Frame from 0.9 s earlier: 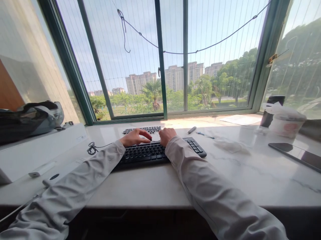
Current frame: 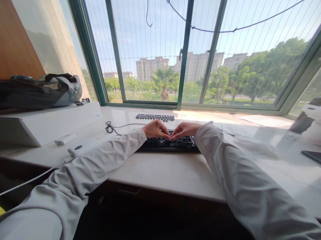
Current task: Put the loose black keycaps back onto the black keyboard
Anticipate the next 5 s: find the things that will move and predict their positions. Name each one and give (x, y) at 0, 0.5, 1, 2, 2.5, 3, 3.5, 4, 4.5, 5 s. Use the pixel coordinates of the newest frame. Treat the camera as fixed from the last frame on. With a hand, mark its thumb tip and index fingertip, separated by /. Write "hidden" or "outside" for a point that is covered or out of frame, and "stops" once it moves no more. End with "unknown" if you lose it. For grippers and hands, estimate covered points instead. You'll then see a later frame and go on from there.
left hand: (171, 140)/(171, 138) (171, 141)/(171, 139) (169, 142)/(170, 140) (170, 142)/(170, 140) (170, 142)/(170, 140) (170, 142)/(170, 139) (167, 141)/(167, 142) (169, 140)/(163, 143) (169, 139)/(161, 142) (168, 138)/(164, 141)

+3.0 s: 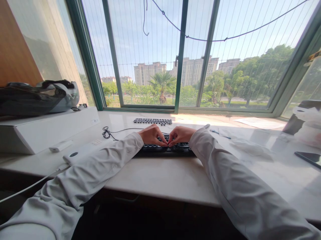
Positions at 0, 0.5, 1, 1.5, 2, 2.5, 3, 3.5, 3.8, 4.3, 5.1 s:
left hand: (167, 146)/(167, 143) (164, 146)/(164, 146) (166, 144)/(160, 148) (166, 143)/(158, 146) (165, 142)/(161, 146) (165, 143)/(161, 146) (165, 142)/(164, 147) (165, 145)/(162, 148) (165, 146)/(161, 148) (166, 144)/(159, 147) (156, 127)/(153, 129)

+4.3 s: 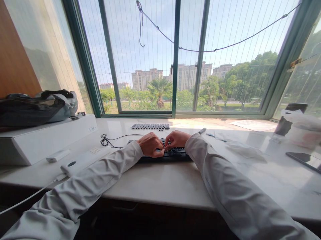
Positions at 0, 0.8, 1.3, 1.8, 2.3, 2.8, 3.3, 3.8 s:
black keycap: hidden hidden hidden hidden (162, 125) (163, 129) (165, 137) (168, 140)
left hand: (163, 150)/(157, 153) (154, 133)/(151, 135) (161, 130)/(160, 128) (161, 129)/(160, 129) (165, 128)/(163, 127) (163, 132)/(165, 129) (166, 140)/(167, 136) (168, 139)/(168, 140)

